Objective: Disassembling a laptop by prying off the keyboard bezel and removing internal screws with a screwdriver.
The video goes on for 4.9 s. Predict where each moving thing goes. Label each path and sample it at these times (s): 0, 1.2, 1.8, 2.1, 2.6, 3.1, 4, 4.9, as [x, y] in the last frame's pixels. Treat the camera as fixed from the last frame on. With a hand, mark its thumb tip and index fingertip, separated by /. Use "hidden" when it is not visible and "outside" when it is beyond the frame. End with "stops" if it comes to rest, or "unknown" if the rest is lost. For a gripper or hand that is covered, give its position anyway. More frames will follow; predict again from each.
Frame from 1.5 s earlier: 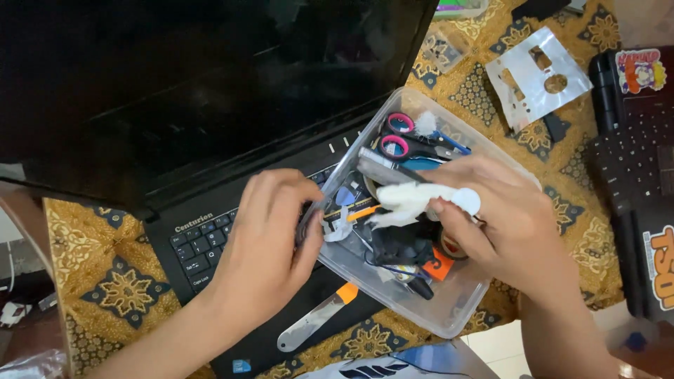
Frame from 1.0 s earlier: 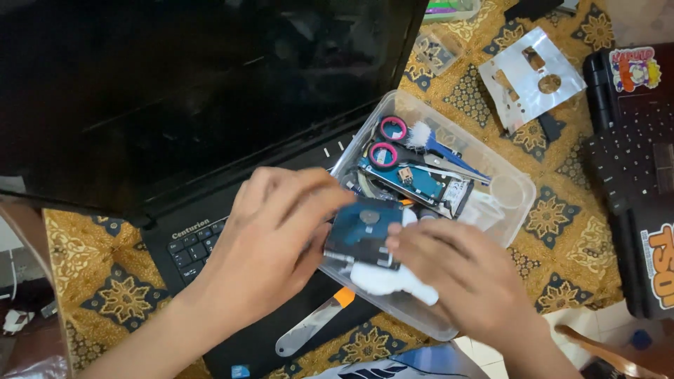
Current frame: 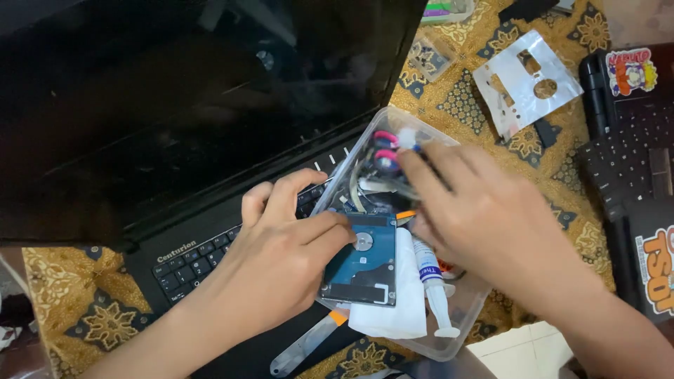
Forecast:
clear plastic tool container: [409, 232] [410, 231] [405, 240] [416, 243] [416, 243] [416, 243] [416, 243] [408, 243]
orange plastic spudger: [404, 215] [404, 215] [404, 215] [404, 215] [404, 215] [404, 215] [404, 215] [413, 231]
metal tweezers: hidden hidden hidden hidden hidden hidden [382, 219] [293, 222]
hard drive with blue circuit board: [361, 259] [372, 268] [361, 275] stops
pink-handled scissors and stacked hard drives: [392, 163] [417, 160] [407, 168] [409, 171] [417, 183] [428, 188] [412, 189] [405, 176]
left hand: [336, 262]/[347, 237] [349, 283]/[349, 258] [313, 241]/[320, 240] [314, 243]/[332, 214] [383, 214]/[385, 213] [381, 199]/[385, 203] [369, 242]/[358, 248] [318, 254]/[298, 243]
right hand: [424, 199]/[408, 154] [438, 184]/[429, 182] [426, 189]/[445, 219] [399, 210]/[422, 217] [439, 226]/[424, 214] [447, 233]/[445, 229] [411, 218]/[415, 222] [399, 223]/[409, 221]

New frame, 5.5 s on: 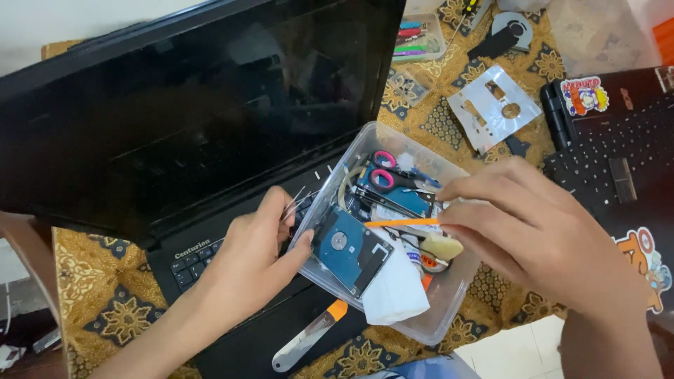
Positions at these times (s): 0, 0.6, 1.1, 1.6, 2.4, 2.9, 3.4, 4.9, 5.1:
clear plastic tool container: [397, 232] [407, 238] [394, 234] [559, 176] [634, 13] [632, 13] [625, 9] [612, 13] [612, 13]
open black laptop: [223, 192] [223, 192] [223, 192] [223, 192] [223, 192] [223, 192] [223, 192] [247, 187] [263, 177]
orange plastic spudger: [403, 222] [435, 197] [310, 171] [441, 54] [355, 190] [448, 156] [458, 155] [18, 232] [27, 205]
metal tweezers: [294, 204] [353, 222] hidden hidden hidden hidden hidden hidden hidden
left hand: [313, 236]/[292, 233] [378, 231]/[360, 239] [320, 212]/[301, 210] [464, 120]/[430, 131] [350, 187]/[331, 192] [438, 155]/[426, 150] [452, 151]/[442, 150] [90, 211]/[79, 260] [104, 188]/[83, 243]
right hand: [450, 235]/[442, 220] [469, 184]/[470, 172] [480, 216]/[459, 199] [657, 191]/[617, 164] outside/[670, 31] outside outside/[667, 47] [418, 224]/[414, 227] [426, 220]/[424, 223]

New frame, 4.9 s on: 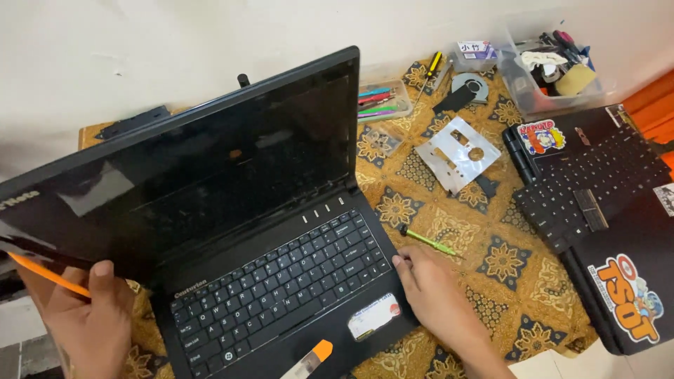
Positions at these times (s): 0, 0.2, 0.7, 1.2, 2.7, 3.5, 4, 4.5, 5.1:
open black laptop: [242, 232] [257, 222] [305, 192] [320, 182] stops
orange plastic spudger: [51, 276] [61, 253] [147, 176] [175, 203] [416, 210] stops
metal tweezers: hidden hidden hidden hidden [284, 201] [258, 211] [253, 214] [251, 230] [254, 224]
left hand: [109, 257]/[96, 300] [122, 236]/[101, 282] [188, 179]/[171, 202] [190, 226]/[181, 208] [261, 266]/[246, 249] [281, 279]/[253, 238] [290, 286]/[261, 240] [285, 283]/[259, 239] [280, 279]/[259, 245]
right hand: [395, 258]/[394, 262] [404, 255]/[404, 258] [441, 231]/[440, 231] [403, 242]/[407, 218] [293, 208]/[290, 200] [239, 222]/[243, 218] [234, 224]/[238, 220] stops

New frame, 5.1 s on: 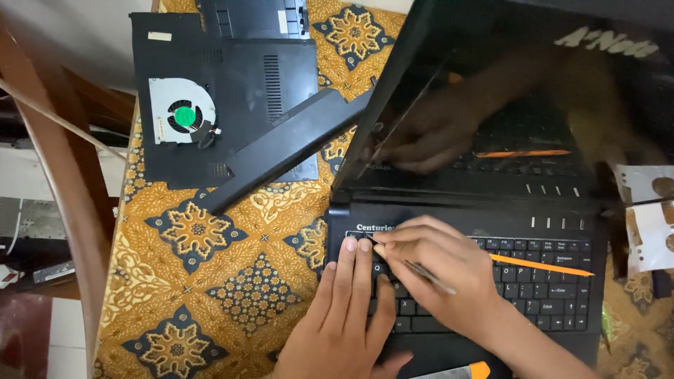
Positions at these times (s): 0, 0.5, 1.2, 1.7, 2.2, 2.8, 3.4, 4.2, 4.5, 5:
metal tweezers: [416, 268] [408, 275] [419, 240] [425, 259] [410, 269] [410, 272] [408, 275] [411, 270] stops
right hand: [383, 258]/[384, 253] [381, 258]/[383, 254] [384, 239]/[391, 244] [385, 252]/[385, 242] [387, 259]/[383, 251] [383, 257]/[387, 257] [381, 254]/[391, 259] [385, 261]/[383, 251] stops

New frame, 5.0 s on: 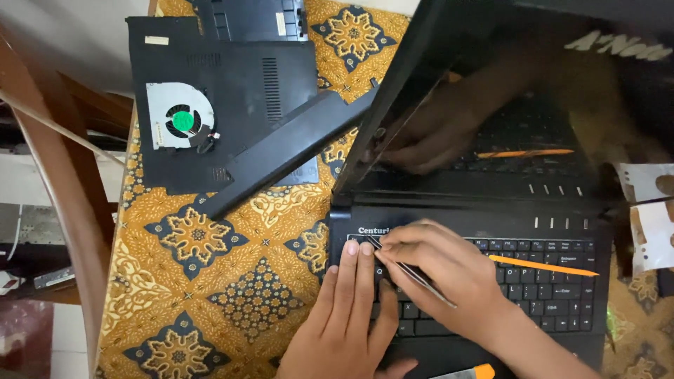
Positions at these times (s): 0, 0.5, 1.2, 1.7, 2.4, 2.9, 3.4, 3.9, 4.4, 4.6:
metal tweezers: [413, 274] [420, 271] [409, 271] [414, 273] [414, 268] [416, 273] [417, 272] [412, 271] [427, 253] [426, 261]
right hand: [386, 264]/[383, 256] [394, 261]/[390, 257] [389, 264]/[383, 257] [390, 266]/[380, 255] [384, 258]/[395, 262] [388, 265]/[395, 265] [386, 261]/[397, 264] [386, 262]/[393, 265] [389, 253]/[398, 252] [395, 262]/[401, 261]

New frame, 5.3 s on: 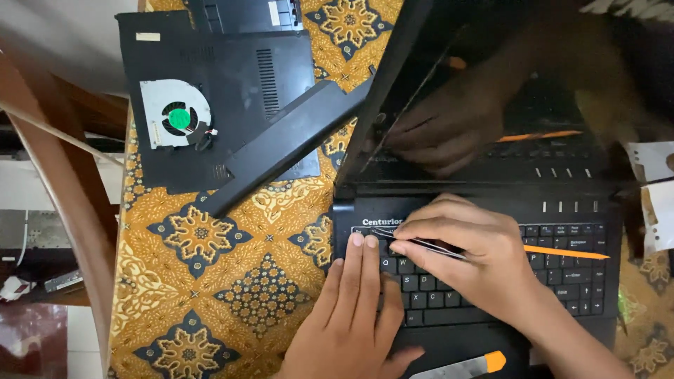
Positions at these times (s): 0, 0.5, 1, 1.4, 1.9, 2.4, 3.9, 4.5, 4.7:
metal tweezers: [422, 244] [422, 240] [400, 251] [400, 252] [422, 225] [403, 248] [437, 247] [492, 257] [497, 247]
left hand: [431, 347]/[388, 280] [433, 347]/[389, 277] [432, 348]/[389, 274] [430, 350]/[389, 274] [432, 352]/[387, 276] [432, 354]/[387, 275] [427, 346]/[387, 282] [422, 325]/[406, 244] [424, 315]/[408, 235]
right hand: [394, 250]/[398, 240] [395, 247]/[397, 236] [391, 259]/[393, 246] [395, 255]/[392, 244] [393, 236]/[389, 230] [391, 252]/[391, 244] [409, 255]/[410, 239] [458, 260]/[463, 245] [466, 252]/[469, 242]

